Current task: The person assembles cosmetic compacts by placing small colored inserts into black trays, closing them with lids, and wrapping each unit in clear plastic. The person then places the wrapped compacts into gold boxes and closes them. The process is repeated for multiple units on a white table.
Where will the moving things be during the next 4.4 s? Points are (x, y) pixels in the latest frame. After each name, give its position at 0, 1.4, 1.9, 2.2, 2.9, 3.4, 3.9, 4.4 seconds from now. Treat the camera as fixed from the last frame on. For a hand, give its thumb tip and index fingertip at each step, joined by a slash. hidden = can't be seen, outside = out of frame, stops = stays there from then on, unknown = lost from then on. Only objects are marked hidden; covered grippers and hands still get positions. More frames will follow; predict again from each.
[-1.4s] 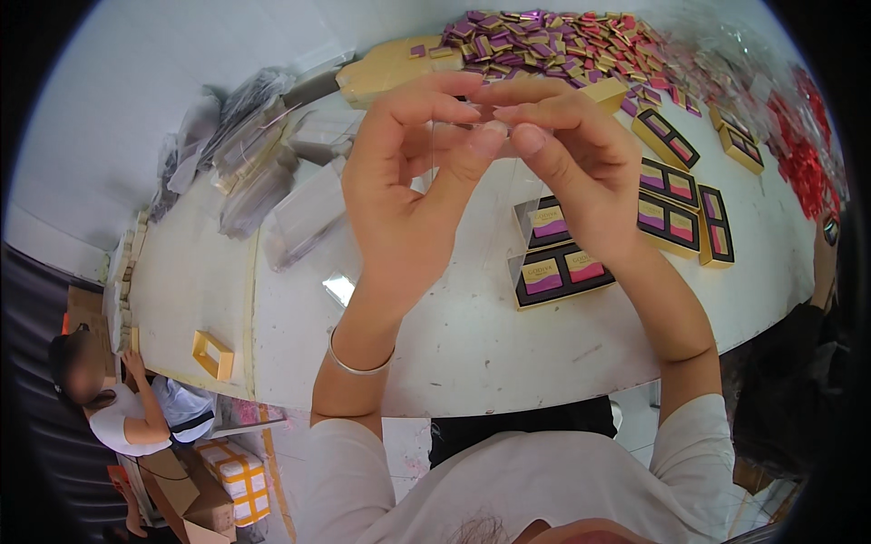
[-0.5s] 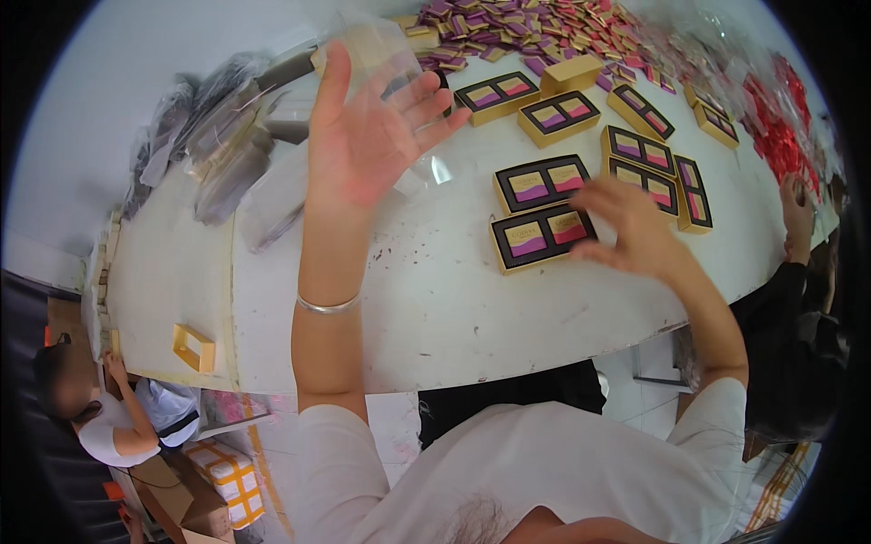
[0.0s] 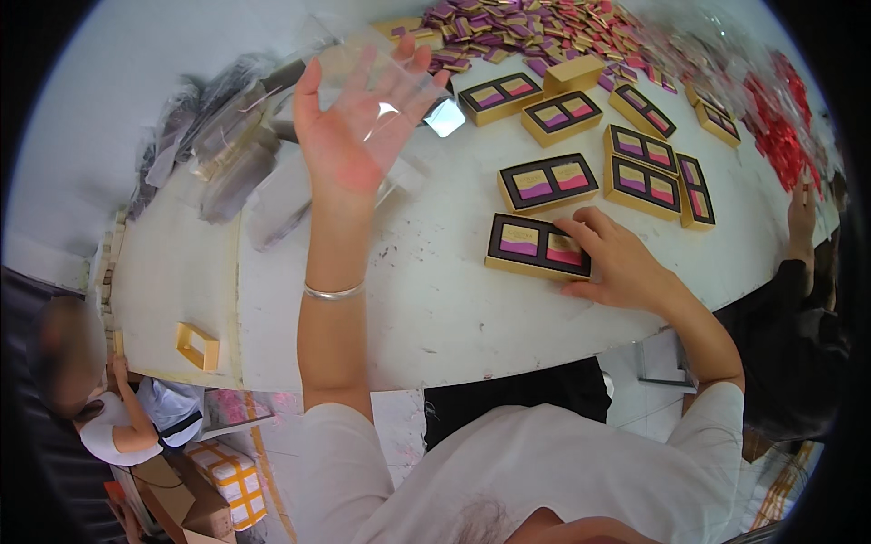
clear plastic sleeve: (374, 102) (340, 75) (386, 93) (397, 93) (515, 96) (483, 243) (489, 249) (488, 240)
gold box with purple and pink inserts: (540, 249) (457, 102) (432, 118) (409, 98) (518, 95) (484, 242) (490, 250) (489, 241)
left hand: (299, 58)/(380, 44) (303, 44)/(321, 24) (290, 61)/(351, 33) (319, 70)/(399, 46) (437, 49)/(460, 54) (435, 224)/(474, 193) (459, 244)/(452, 280) (479, 238)/(468, 206)
right hand: (570, 290)/(560, 229) (492, 164)/(504, 79) (472, 178)/(480, 90) (474, 197)/(483, 84) (561, 47)/(532, 85) (506, 208)/(474, 210) (520, 224)/(504, 221) (512, 243)/(496, 210)

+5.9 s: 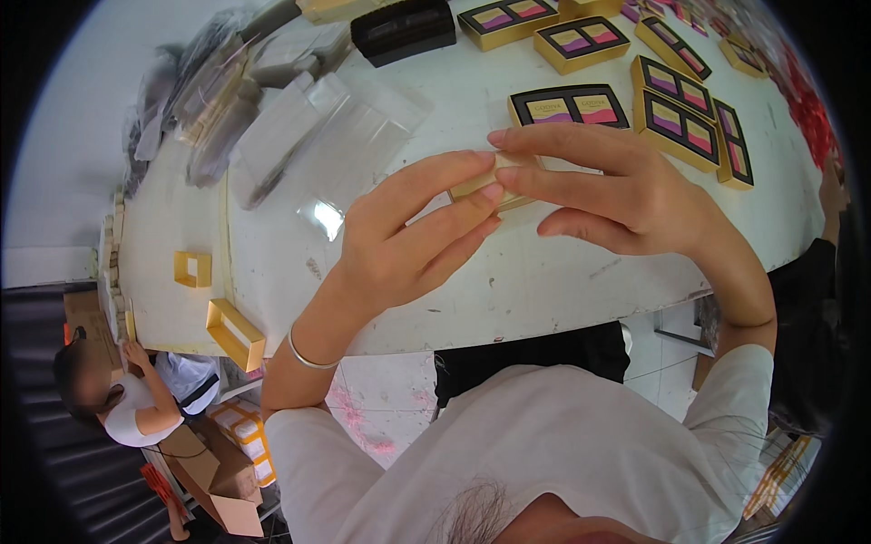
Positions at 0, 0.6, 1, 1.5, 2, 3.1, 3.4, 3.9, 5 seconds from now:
clear plastic sleeve: (495, 190) (671, 202) (717, 132) (742, 80) (742, 80) hidden hidden hidden hidden
gold box with purple and pink inserts: (495, 190) (671, 202) (717, 132) (742, 80) (742, 80) hidden hidden hidden hidden
gold box with purple and pink inserts: (568, 112) (568, 112) (572, 118) (533, 182) stops
clear plastic sleeve: hidden hidden hidden (363, 143) (371, 145) (353, 138) (335, 127) (412, 87) (414, 37)
left hand: (485, 216)/(487, 198) (481, 235)/(460, 130) (531, 166)/(532, 91) (373, 217)/(331, 163) (369, 198)/(338, 155) (334, 139)/(346, 133) (280, 117)/(339, 121) (247, 43)/(304, 28) (366, 183)/outside
right hand: (543, 207)/(514, 181) (693, 225)/(686, 208) (697, 84)/(694, 61) (388, 118)/(404, 95) (364, 126)/(384, 108) (386, 78)/(362, 76) (379, 65)/(360, 58) (486, 13)/outside (500, 22)/outside

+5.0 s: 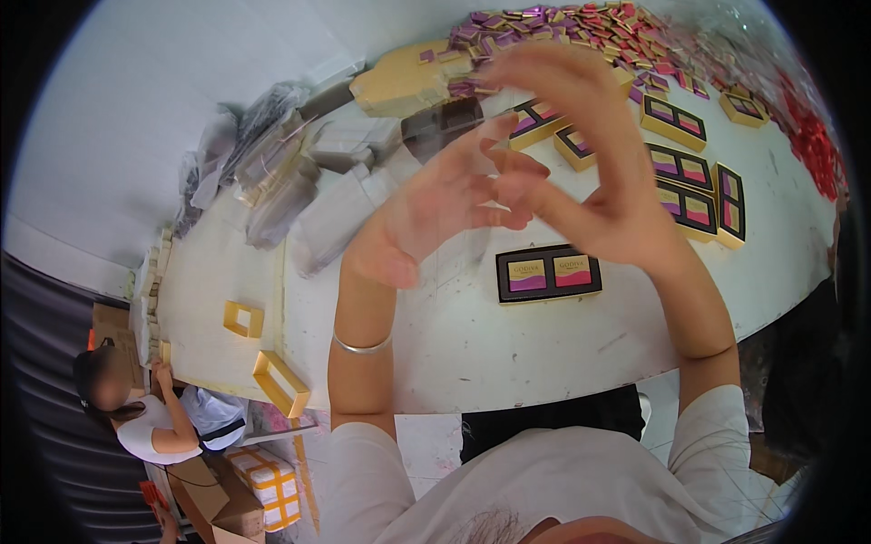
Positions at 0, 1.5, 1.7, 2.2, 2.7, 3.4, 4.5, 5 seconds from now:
clear plastic sleeve: (456, 184) (525, 186) (519, 191) (505, 182) (501, 185) (486, 152) (496, 174) (499, 189)
left hand: (425, 286)/(502, 114) (552, 251)/(488, 81) (551, 238)/(491, 85) (506, 200)/(489, 83) (505, 194)/(470, 75) (504, 181)/(444, 116) (462, 169)/(451, 115) (515, 202)/(480, 159)
right hand: (512, 171)/(493, 110) (550, 143)/(538, 122) (515, 145)/(538, 128) (512, 142)/(535, 124) (510, 153)/(494, 105) (527, 145)/(533, 107) (532, 168)/(483, 132) (542, 155)/(517, 172)

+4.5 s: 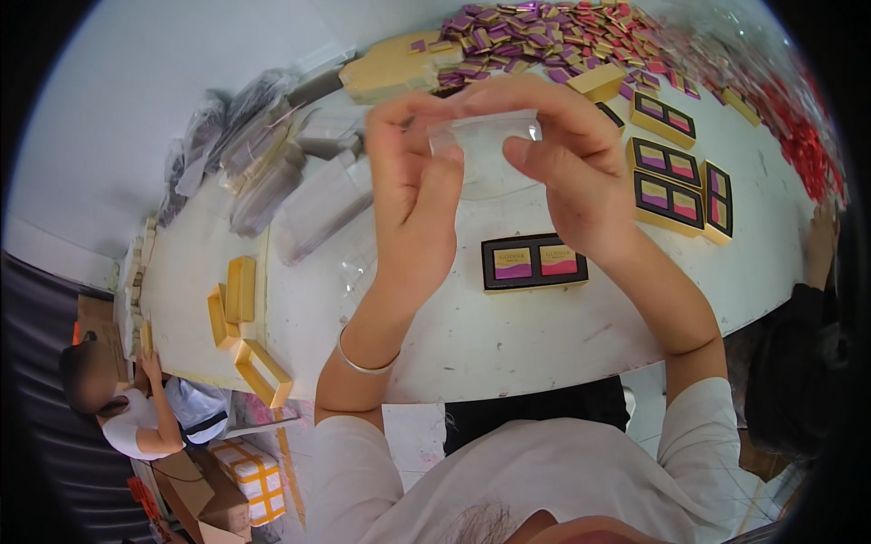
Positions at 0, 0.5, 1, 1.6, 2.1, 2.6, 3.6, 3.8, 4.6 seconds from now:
gold box with purple and pink inserts: (535, 262) (535, 262) (535, 262) (535, 262) (535, 262) (535, 262) (598, 169) (518, 165) (466, 165)
clear plastic sleeve: (487, 156) (490, 171) (476, 166) (495, 190) (465, 183) (489, 173) (381, 122) (393, 123) (367, 131)
left hand: (453, 151)/(444, 98) (506, 184)/(472, 141) (504, 184)/(445, 77) (525, 211)/(484, 92) (500, 181)/(445, 98) (475, 157)/(430, 81) (351, 100)/(363, 108) (351, 107)/(361, 115) (332, 101)/(347, 103)
right hand: (523, 151)/(476, 112) (534, 138)/(508, 154) (489, 132)/(468, 98) (502, 137)/(484, 118) (494, 147)/(468, 107) (513, 107)/(486, 90) (613, 226)/(617, 164) (557, 209)/(552, 150) (529, 214)/(492, 143)

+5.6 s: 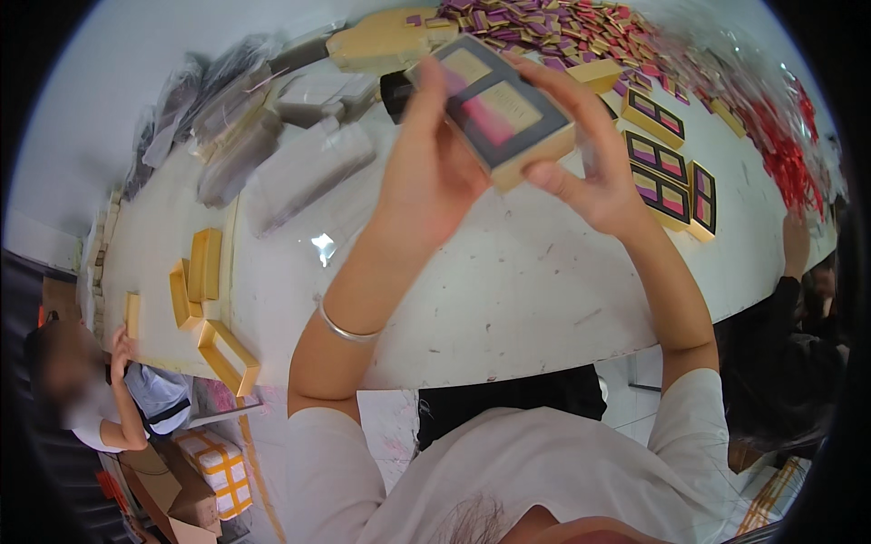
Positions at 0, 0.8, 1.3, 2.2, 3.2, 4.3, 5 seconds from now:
gold box with purple and pink inserts: (490, 109) (509, 165) (504, 156) (507, 165) (651, 270) (678, 217) (678, 217)
clear plastic sleeve: (483, 103) (504, 166) (500, 157) (504, 166) (649, 270) (678, 217) (678, 217)
empty gold box: (229, 358) (229, 358) (229, 358) (229, 358) (229, 358) (264, 333) (445, 276)
left hand: (432, 53)/(498, 80) (489, 132)/(487, 121) (495, 139)/(490, 120) (492, 151)/(479, 142) (426, 131)/(431, 125) (285, 343)/(238, 303) (237, 254)/(205, 226)
right hand: (528, 162)/(529, 71) (526, 124)/(501, 110) (528, 137)/(506, 121) (525, 150)/(501, 126) (630, 313)/(625, 297) (432, 182)/(421, 156) (483, 325)/(456, 287)

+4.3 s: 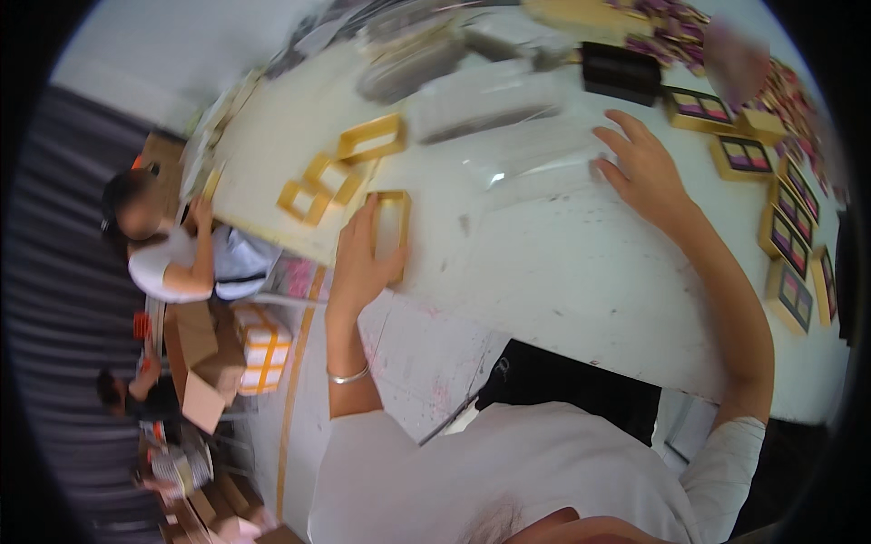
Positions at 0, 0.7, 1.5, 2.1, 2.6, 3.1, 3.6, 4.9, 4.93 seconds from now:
empty gold box: (372, 139) (372, 139) (372, 139) (611, 161) (690, 207) (702, 193) stops
empty gold box: (389, 234) (587, 249) (708, 238) stops
empty gold box: (333, 178) (333, 178) (332, 195) (415, 241) (611, 290) (666, 267) stops
empty gold box: (302, 203) (302, 203) (300, 205) (385, 270) (567, 298) (631, 305) stops
black plastic tray: hidden hidden hidden hidden hidden (625, 66) (673, 58) (702, 190) (702, 190)
stack of black plastic trays: (621, 72) (621, 72) (621, 72) (621, 72) (621, 72) (615, 77) (655, 76) (616, 74) (616, 74)
left hand: (407, 250)/(373, 197) (391, 150)/(363, 115) (339, 238)/(328, 211) (425, 299)/(414, 274) (607, 363)/(605, 328) (691, 263)/(695, 230) (657, 93)/(665, 30) (659, 189)/(690, 157) (658, 187)/(692, 156)
right hand: (606, 158)/(604, 129) (607, 309)/(600, 263) (467, 177)/(438, 143) (632, 217)/(622, 210) (704, 252)/(705, 249) (651, 97)/(650, 89) (700, 93)/(691, 82) (745, 239)/(729, 209) (746, 237)/(730, 208)

